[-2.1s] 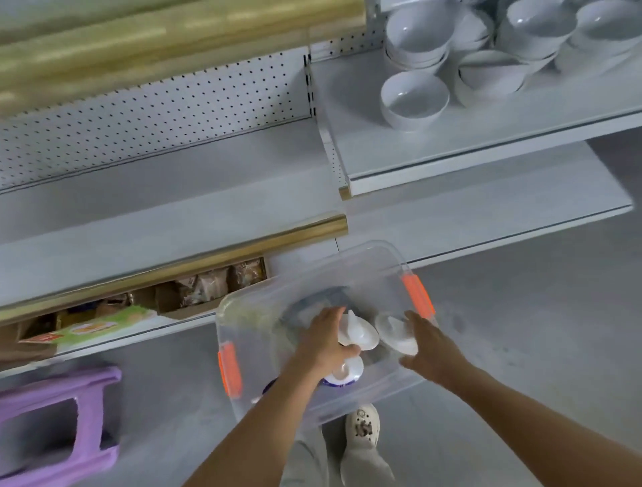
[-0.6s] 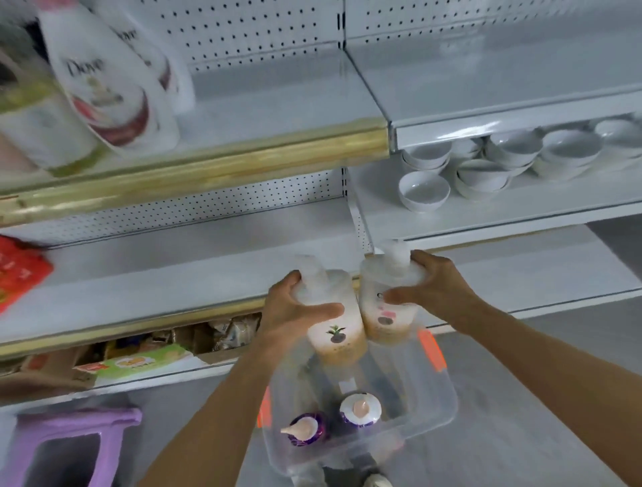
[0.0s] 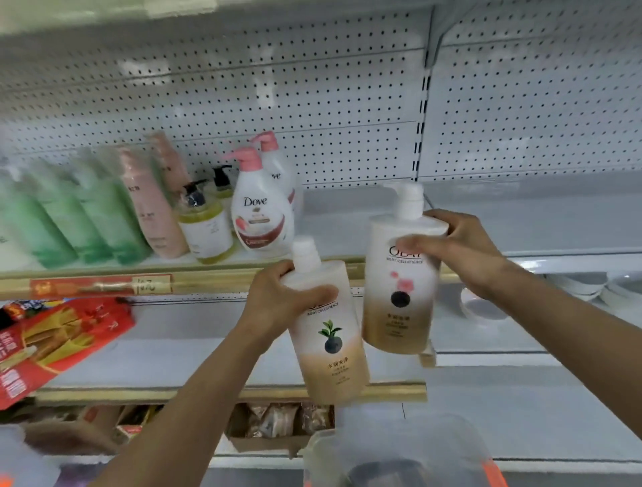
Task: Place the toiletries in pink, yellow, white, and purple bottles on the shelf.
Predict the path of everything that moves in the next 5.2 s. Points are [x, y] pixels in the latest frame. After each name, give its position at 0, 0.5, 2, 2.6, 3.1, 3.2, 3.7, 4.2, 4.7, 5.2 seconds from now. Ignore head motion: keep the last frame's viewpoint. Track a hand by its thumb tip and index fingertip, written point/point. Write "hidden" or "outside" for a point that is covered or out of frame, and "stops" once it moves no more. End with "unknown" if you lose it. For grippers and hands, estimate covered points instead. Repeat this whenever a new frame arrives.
Olay pump bottle with green leaf design: [327, 329] [301, 286] [297, 272] [336, 199] [330, 207] [330, 207] [314, 197] stops
Olay pump bottle with pink flower design: [401, 281] [333, 181] [334, 136] stops
left hand: [334, 294]/[316, 275] [290, 235]/[279, 223] [284, 215]/[273, 204] [338, 150]/[327, 133] [335, 164]/[327, 151] [335, 165]/[328, 151] [324, 250]/[312, 226] outside outside outside/[369, 486]
right hand: [397, 250]/[402, 226] [322, 158]/[331, 137] [325, 188]/[342, 165] [324, 224]/[328, 189] [321, 231]/[329, 202] [320, 231]/[330, 202] [362, 264]/[365, 239] outside/[424, 474] outside outside

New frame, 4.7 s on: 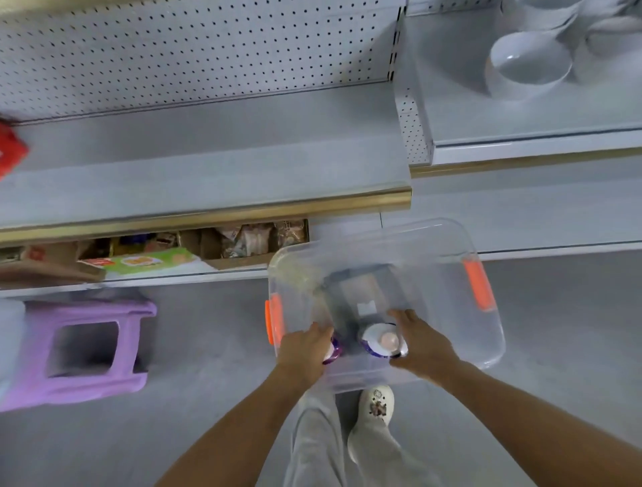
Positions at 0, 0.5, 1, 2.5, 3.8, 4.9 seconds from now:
magenta Lux pump bottle: [329, 349] [334, 323] [358, 266] outside outside outside
white and purple Lux bottle: [383, 341] [374, 316] [417, 291] outside outside outside
left hand: [324, 357]/[327, 330] [345, 327]/[339, 293] [365, 269]/[345, 209] outside outside unknown
right hand: [390, 362]/[387, 314] [371, 332]/[376, 295] [413, 287]/[412, 244] unknown

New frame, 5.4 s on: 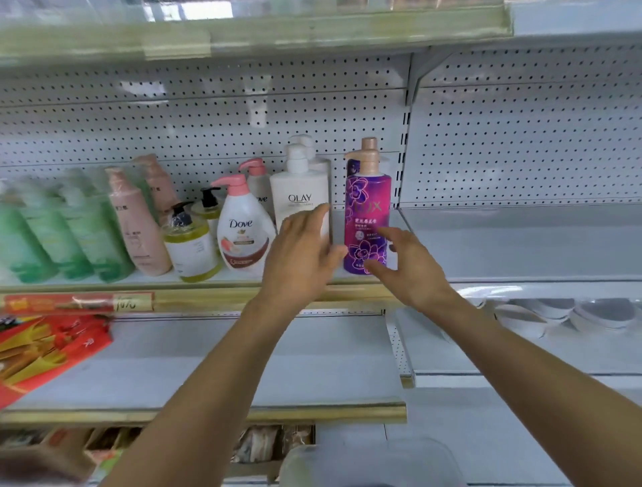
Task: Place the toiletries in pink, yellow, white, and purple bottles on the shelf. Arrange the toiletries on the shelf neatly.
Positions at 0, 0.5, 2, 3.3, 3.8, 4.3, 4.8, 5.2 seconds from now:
left hand: [344, 245]/[324, 205] [96, 443]/[76, 383] outside outside outside outside outside outside
right hand: [365, 261]/[376, 228] [178, 416]/[193, 356] outside outside outside outside outside outside

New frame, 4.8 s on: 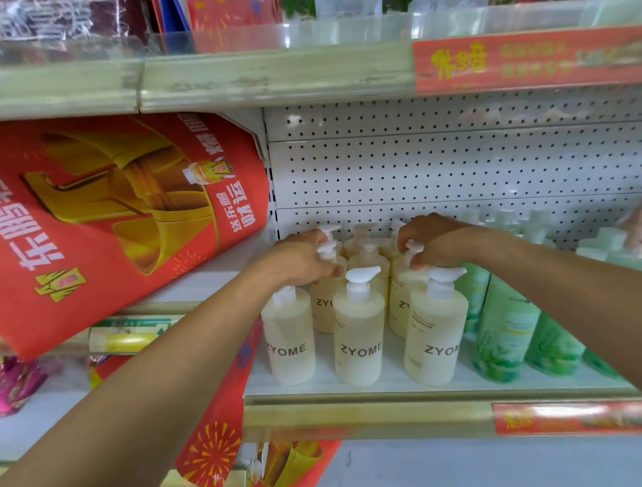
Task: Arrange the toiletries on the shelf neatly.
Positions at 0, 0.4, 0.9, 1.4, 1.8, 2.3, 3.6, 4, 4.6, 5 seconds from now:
cream ZYOME pump bottle: [289, 337] [289, 337] [290, 338] [322, 332] [329, 328] [328, 321] [330, 315] [331, 315] [322, 298] [322, 298]
cream ZYOME pump bottle: [358, 337] [358, 337] [357, 341] [375, 333] [374, 328] [376, 323] [377, 319] [378, 318] [408, 334] [408, 334]
cream ZYOME pump bottle: [434, 336] [434, 336] [434, 336] [434, 336] [434, 336] [434, 330] [426, 316] [426, 317] [434, 323] [434, 323]
cream ZYOME pump bottle: [326, 296] [327, 297] [327, 267] [327, 267] [327, 267] [327, 267] [327, 267] [327, 267] hidden hidden
cream ZYOME pump bottle: [405, 294] [405, 293] [420, 294] [420, 294] [420, 294] [420, 294] [420, 294] [420, 294] hidden hidden
left hand: [344, 270]/[327, 236] [345, 265]/[327, 237] [305, 322]/[302, 264] [334, 320]/[335, 260] [341, 316]/[330, 252] [347, 346]/[314, 292] [365, 355]/[316, 302] [371, 358]/[313, 304] [438, 335]/[414, 275] [511, 221]/[490, 202]
right hand: [409, 265]/[400, 254] [404, 260]/[393, 247] [346, 333]/[331, 284] [369, 321]/[358, 291] [369, 314]/[355, 283] [423, 347]/[480, 284] [386, 357]/[437, 320] [391, 354]/[439, 320] [478, 313]/[471, 289] [557, 216]/[538, 205]

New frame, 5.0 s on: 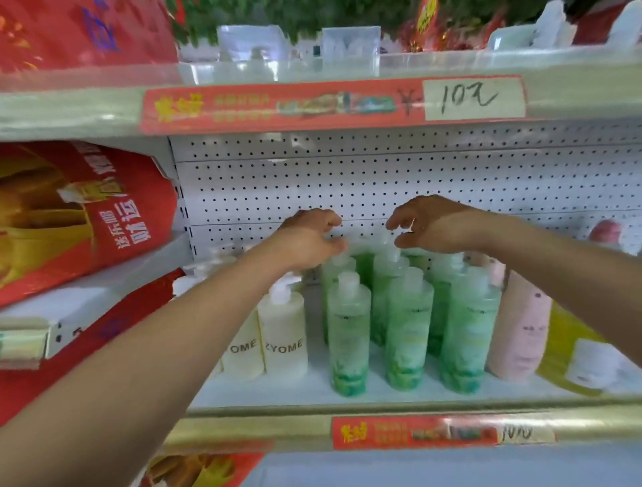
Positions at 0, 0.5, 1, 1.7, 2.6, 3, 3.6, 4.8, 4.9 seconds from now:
green bottle with clear cap: [349, 338] [349, 338] [349, 338] [349, 338] [349, 338] [351, 339] [359, 317] stops
green bottle with clear cap: [408, 332] [408, 332] [408, 332] [408, 332] [408, 332] [410, 333] [397, 317] stops
green bottle with clear cap: [469, 333] [469, 333] [469, 333] [469, 333] [469, 333] [469, 333] [469, 333] [431, 315] [431, 315]
green bottle with clear cap: [336, 281] [343, 271] [356, 276] [358, 280] [357, 277] [362, 262] hidden hidden hidden
green bottle with clear cap: [387, 281] [391, 281] [392, 273] [403, 259] [403, 259] [403, 259] hidden hidden hidden
green bottle with clear cap: [444, 286] [444, 286] [444, 286] [444, 285] [426, 271] [424, 244] [424, 244] hidden hidden
left hand: [348, 242]/[342, 224] [347, 253]/[344, 240] [355, 249]/[356, 237] [363, 270]/[366, 240] [366, 261]/[372, 227] [363, 341]/[370, 276] [368, 308]/[366, 258] [370, 322]/[370, 251] [370, 321]/[373, 248]
right hand: [393, 238]/[386, 226] [384, 254]/[383, 247] [389, 248]/[389, 247] [428, 259]/[429, 252] [402, 245]/[399, 228] [413, 328]/[388, 274] [394, 305]/[376, 257] [437, 311]/[417, 261] [437, 309]/[416, 259]

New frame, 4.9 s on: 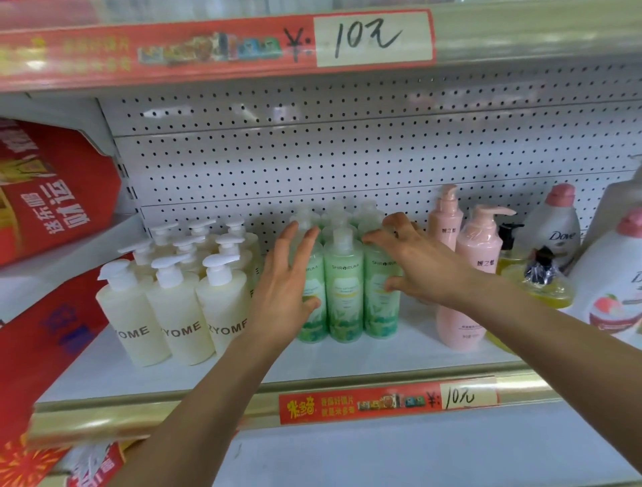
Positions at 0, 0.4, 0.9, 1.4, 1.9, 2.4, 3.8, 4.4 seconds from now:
green bottle with clear cap: [311, 291] [307, 289] [305, 291] [303, 295] [303, 296] [306, 309] stops
left hand: [319, 298]/[314, 222] [345, 315]/[286, 258] [338, 317]/[312, 269] [338, 322]/[310, 272] [347, 303]/[286, 246] [305, 205]/[298, 199] [305, 211]/[309, 209] [389, 228]/[384, 195]
right hand: [386, 282]/[363, 231] [362, 303]/[410, 247] [356, 314]/[371, 267] [356, 318]/[372, 269] [361, 305]/[382, 245] [333, 201]/[329, 187] [364, 216]/[360, 210] [464, 173]/[453, 170]

